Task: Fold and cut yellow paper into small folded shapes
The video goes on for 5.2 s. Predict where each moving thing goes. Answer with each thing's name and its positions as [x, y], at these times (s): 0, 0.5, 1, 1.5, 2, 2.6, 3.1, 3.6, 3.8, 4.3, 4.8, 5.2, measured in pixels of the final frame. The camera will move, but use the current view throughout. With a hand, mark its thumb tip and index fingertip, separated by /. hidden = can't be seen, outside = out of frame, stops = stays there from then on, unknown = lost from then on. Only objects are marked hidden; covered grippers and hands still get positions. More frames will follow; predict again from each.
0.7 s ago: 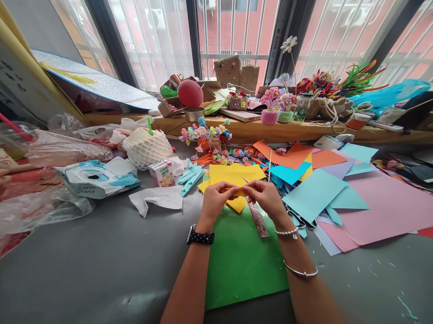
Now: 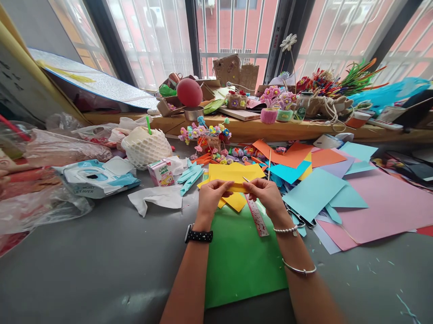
left hand: [234, 183]/[231, 185] [232, 182]/[225, 175] [235, 184]/[227, 178] [241, 188]/[231, 182] [240, 189]/[231, 181] [234, 183]/[226, 177] [240, 188]/[233, 180] [235, 183]/[226, 179] [238, 186]/[229, 178] [236, 184]/[231, 178] [240, 187]/[240, 184] [241, 189]/[239, 188]
right hand: [244, 183]/[247, 190] [240, 186]/[240, 194] [236, 191]/[237, 200] [245, 183]/[248, 190] [246, 183]/[247, 188] [243, 189]/[246, 189] [242, 185]/[244, 192] [239, 189]/[240, 195] [241, 186]/[242, 195] [241, 185]/[243, 196] [242, 185]/[245, 188] [245, 183]/[248, 189]

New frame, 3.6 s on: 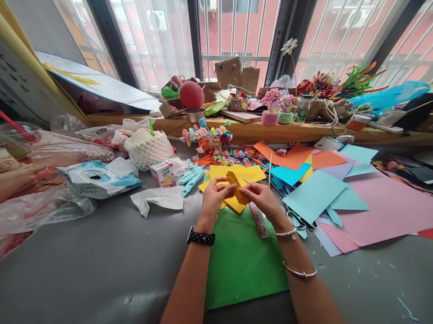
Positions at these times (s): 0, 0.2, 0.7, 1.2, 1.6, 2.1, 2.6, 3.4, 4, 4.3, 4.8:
small folded yellow paper strip: [236, 185] [238, 187] [239, 186] [242, 188] [243, 186] [240, 188] [244, 185] stops
left hand: [236, 185]/[227, 180] [239, 187]/[230, 179] [237, 186]/[232, 179] [241, 188]/[241, 186] [242, 191]/[240, 189] [236, 185]/[235, 186] [241, 189]/[237, 187] [242, 188]/[239, 191] [244, 191]/[239, 194] [242, 190]/[239, 194] [245, 192]/[243, 196]
right hand: [240, 190]/[241, 196] [243, 187]/[243, 196] [242, 186]/[244, 198] [243, 187]/[246, 190] [246, 185]/[249, 190] [246, 186]/[249, 187] [244, 185]/[244, 184] [247, 186]/[245, 183] [246, 187]/[245, 178] [247, 187]/[247, 178] [242, 187]/[240, 184]

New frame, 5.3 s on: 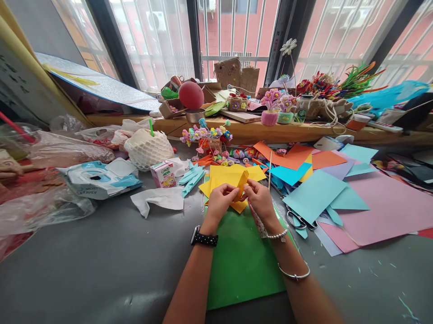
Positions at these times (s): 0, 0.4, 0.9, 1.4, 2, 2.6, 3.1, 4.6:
small folded yellow paper strip: [242, 184] [242, 183] [242, 184] [244, 186] [234, 186] stops
left hand: [241, 189]/[238, 193] [243, 189]/[237, 186] [244, 192]/[237, 186] [243, 191]/[233, 185] [232, 181]/[229, 182] [237, 186]/[231, 184] stops
right hand: [243, 185]/[239, 182] [241, 185]/[240, 182] [241, 186]/[240, 187] [249, 180]/[250, 184] [243, 186]/[242, 184] [243, 186]/[242, 185] [243, 188]/[242, 186] [245, 182]/[245, 184]

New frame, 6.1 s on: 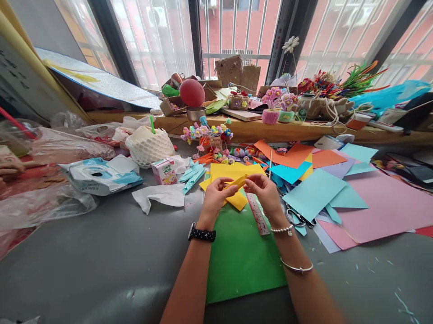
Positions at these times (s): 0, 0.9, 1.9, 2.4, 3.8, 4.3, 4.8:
right hand: [246, 181]/[249, 179] [248, 179]/[244, 185] [242, 182]/[242, 188] [242, 184]/[245, 189] [241, 185]/[240, 193] [247, 180]/[246, 190] [252, 177]/[249, 186]

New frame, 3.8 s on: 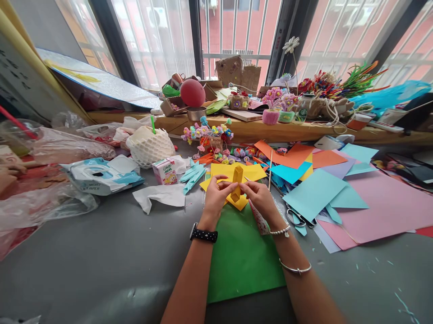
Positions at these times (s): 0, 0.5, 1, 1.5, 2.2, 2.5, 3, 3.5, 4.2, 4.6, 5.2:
small folded yellow paper strip: [237, 183] [240, 184] [242, 184] [245, 187] [239, 182] [238, 185] [238, 184] [239, 186] [243, 189] stops
left hand: [238, 183]/[227, 179] [243, 187]/[231, 182] [246, 190]/[234, 184] [247, 191]/[240, 183] [238, 182]/[235, 180] [239, 186]/[235, 182] [236, 187]/[232, 182] [235, 187]/[233, 183] [239, 194]/[242, 188] [244, 192]/[241, 190] [242, 189]/[238, 189]
right hand: [241, 185]/[240, 193] [247, 180]/[246, 190] [252, 177]/[250, 186] [254, 175]/[252, 181] [249, 182]/[251, 182] [246, 186]/[245, 183] [250, 188]/[246, 183] [252, 189]/[248, 184] [248, 189]/[244, 188] [247, 190]/[245, 187] [247, 184]/[245, 182]

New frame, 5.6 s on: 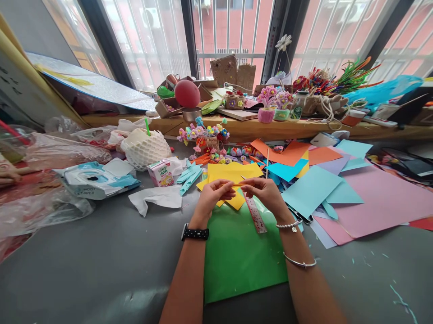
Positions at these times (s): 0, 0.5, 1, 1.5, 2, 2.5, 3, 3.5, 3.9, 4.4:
small folded yellow paper strip: [237, 185] [234, 182] [237, 183] [237, 183] [238, 184] [253, 168] [251, 172] [234, 187] hidden hidden
yellow paper rectangle: [235, 201] [235, 201] [235, 201] [235, 201] [235, 201] [235, 201] [217, 175] [217, 167] [231, 178] [231, 177]
left hand: [235, 185]/[233, 185] [236, 186]/[234, 182] [233, 185]/[231, 182] [235, 185]/[233, 183] [236, 184]/[234, 183] [224, 188]/[215, 179] [206, 173]/[204, 173] [206, 173]/[204, 175] [218, 176]/[215, 176] [232, 181]/[231, 187]
right hand: [243, 188]/[239, 185] [245, 184]/[242, 186] [245, 185]/[243, 184] [242, 185]/[242, 187] [241, 184]/[240, 185] [260, 172]/[260, 174] [258, 174]/[258, 177] [239, 187]/[241, 187] [247, 177]/[244, 180] [243, 181]/[244, 183]

